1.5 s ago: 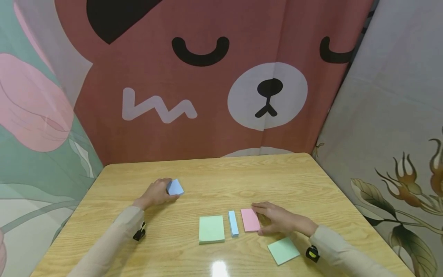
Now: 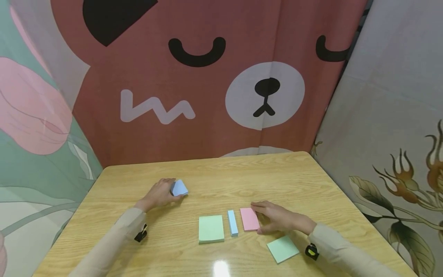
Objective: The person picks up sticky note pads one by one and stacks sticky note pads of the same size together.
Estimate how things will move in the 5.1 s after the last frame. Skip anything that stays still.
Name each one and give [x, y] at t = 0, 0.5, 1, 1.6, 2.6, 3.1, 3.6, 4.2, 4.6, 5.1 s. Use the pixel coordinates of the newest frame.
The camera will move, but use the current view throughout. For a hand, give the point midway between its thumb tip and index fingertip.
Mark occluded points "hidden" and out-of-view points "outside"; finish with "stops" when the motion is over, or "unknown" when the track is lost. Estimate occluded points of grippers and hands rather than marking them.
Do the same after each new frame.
blue rectangular sticky note pad: [179, 189] [184, 189] [190, 189] [197, 191] [219, 199] [231, 205] [240, 209] [249, 215] [250, 217] [252, 217]
left hand: [181, 188] [185, 188] [191, 188] [199, 191] [221, 199] [233, 205] [243, 209] [253, 215] stops

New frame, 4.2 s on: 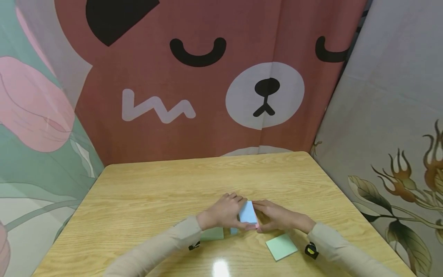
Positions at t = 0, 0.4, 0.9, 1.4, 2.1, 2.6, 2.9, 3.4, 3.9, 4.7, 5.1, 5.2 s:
left hand: [252, 213] [253, 215] [254, 216] [253, 216] [249, 217] [246, 218] [245, 219] stops
right hand: [255, 217] [257, 217] [257, 218] [256, 217] [256, 218] [256, 218] [256, 218] [257, 219] [268, 226] [277, 247] [277, 253] [277, 252]

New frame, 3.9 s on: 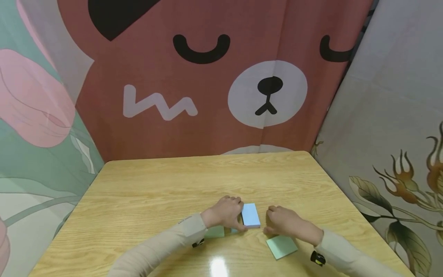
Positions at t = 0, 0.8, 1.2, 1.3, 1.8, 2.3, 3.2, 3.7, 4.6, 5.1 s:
right hand: [269, 225] [279, 247] [278, 252] [278, 251] [278, 251] [278, 249] [277, 244] stops

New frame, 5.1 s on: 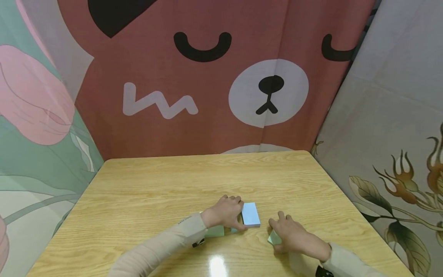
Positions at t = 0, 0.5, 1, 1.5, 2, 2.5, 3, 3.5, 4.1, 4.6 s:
green rectangular sticky note pad: [280, 239] [278, 236] [275, 230] [271, 227] [268, 226] [266, 226] [263, 225] [261, 224] [258, 221] [254, 217]
right hand: [275, 241] [274, 235] [272, 226] [269, 223] [265, 224] [263, 224] [260, 223] [259, 222] [256, 220] [253, 217]

